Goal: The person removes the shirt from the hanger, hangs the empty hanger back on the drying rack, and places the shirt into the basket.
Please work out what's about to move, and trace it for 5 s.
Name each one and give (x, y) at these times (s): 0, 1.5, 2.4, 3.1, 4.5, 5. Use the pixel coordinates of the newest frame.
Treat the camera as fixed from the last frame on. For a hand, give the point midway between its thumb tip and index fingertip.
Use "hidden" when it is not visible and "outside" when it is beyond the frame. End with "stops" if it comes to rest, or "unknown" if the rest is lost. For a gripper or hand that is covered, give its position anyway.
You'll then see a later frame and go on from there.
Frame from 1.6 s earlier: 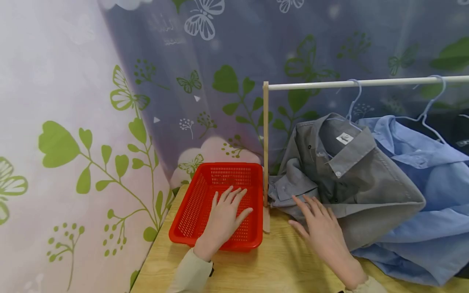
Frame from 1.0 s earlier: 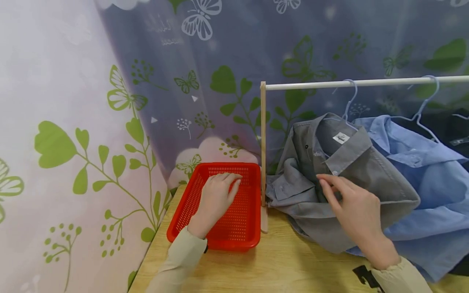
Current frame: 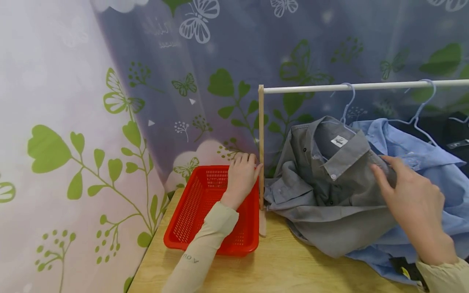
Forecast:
gray collared shirt: (337, 186) (341, 180) (349, 188) (341, 210) (333, 222) (329, 228)
light blue wire hanger: (342, 133) (353, 127) (363, 141) (341, 176) (328, 197) (316, 208)
right hand: (372, 162) (394, 158) (405, 177) (392, 198) (376, 213) (367, 220)

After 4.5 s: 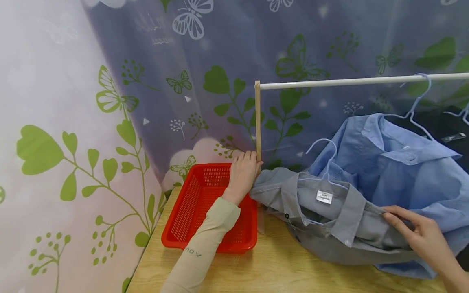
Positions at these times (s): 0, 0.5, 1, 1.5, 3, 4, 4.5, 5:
gray collared shirt: (330, 218) (326, 223) (323, 224) (322, 224) (318, 219) (303, 222) stops
light blue wire hanger: (325, 193) (313, 204) (310, 205) (310, 203) (309, 191) (292, 192) stops
left hand: (257, 160) (258, 160) (255, 165) (252, 185) (238, 199) (221, 204) stops
right hand: (372, 208) (364, 215) (359, 216) (358, 213) (357, 198) (337, 195) (338, 195) (340, 195)

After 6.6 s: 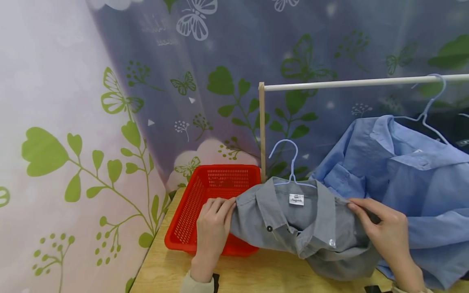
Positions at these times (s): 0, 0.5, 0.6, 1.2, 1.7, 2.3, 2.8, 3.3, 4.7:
gray collared shirt: (306, 225) (306, 226) (306, 226) (305, 229) (300, 230) (295, 232) (297, 230) (303, 233) (300, 232)
light blue wire hanger: (292, 195) (290, 197) (290, 198) (284, 202) (277, 206) (268, 212) (259, 209) (263, 209) (269, 210)
left hand: (236, 200) (240, 201) (241, 202) (249, 201) (250, 200) (253, 203) (244, 198) (248, 199) (256, 202)
right hand: (344, 200) (342, 202) (342, 201) (338, 201) (332, 205) (322, 210) (338, 204) (338, 194) (340, 202)

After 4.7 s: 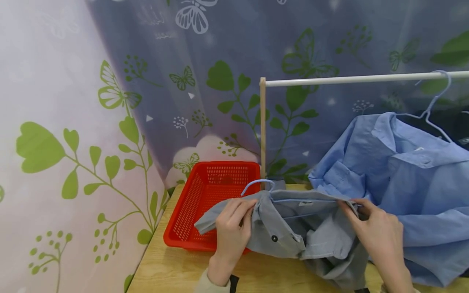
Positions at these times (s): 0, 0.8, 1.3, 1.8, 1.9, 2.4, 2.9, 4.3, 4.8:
gray collared shirt: (300, 230) (308, 225) (308, 225) (305, 227) (304, 227) (301, 230) (300, 233) stops
light blue wire hanger: (270, 208) (258, 205) (257, 203) (263, 207) (262, 206) (260, 206) (267, 209) (365, 200) (362, 172)
left hand: (256, 200) (248, 197) (245, 197) (251, 198) (250, 198) (248, 197) (253, 199) (249, 197) (247, 197)
right hand: (340, 200) (351, 196) unknown

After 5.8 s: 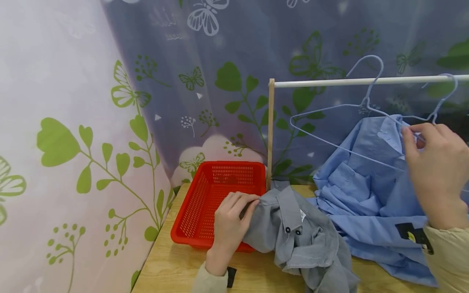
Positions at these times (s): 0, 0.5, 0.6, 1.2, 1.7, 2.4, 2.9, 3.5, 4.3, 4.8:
gray collared shirt: (300, 235) (301, 235) (301, 235) (301, 236) (298, 237) (292, 238) (290, 244) (293, 245) (302, 246) (300, 247)
light blue wire hanger: (363, 124) (356, 132) (354, 135) (352, 136) (348, 135) stops
left hand: (259, 198) (259, 198) (259, 198) (260, 199) (270, 203) (301, 233) (266, 203) (260, 207) (307, 250) (298, 252)
right hand: (404, 132) (389, 139) (387, 141) (387, 145) (359, 162) (300, 226) (301, 235) (312, 249) (314, 264) (293, 236)

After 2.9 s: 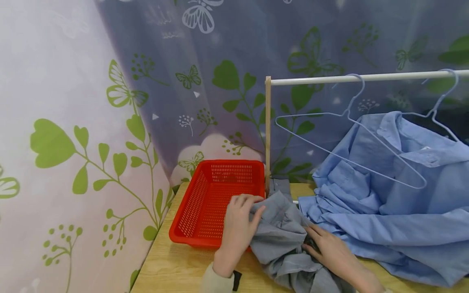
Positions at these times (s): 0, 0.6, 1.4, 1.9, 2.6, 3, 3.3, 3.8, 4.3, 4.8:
gray collared shirt: (289, 243) (291, 244) (300, 245) (299, 245) (295, 245) (295, 248) (296, 248) (295, 251) (297, 259) (303, 239)
left hand: (264, 202) (258, 206) (305, 249) (297, 250) (288, 248) (284, 252) (285, 252) (283, 250) (284, 251) (292, 229)
right hand: (299, 234) (310, 247) (312, 263) (292, 234) (286, 241) (290, 245) (289, 239) (286, 243) (293, 248) (302, 225)

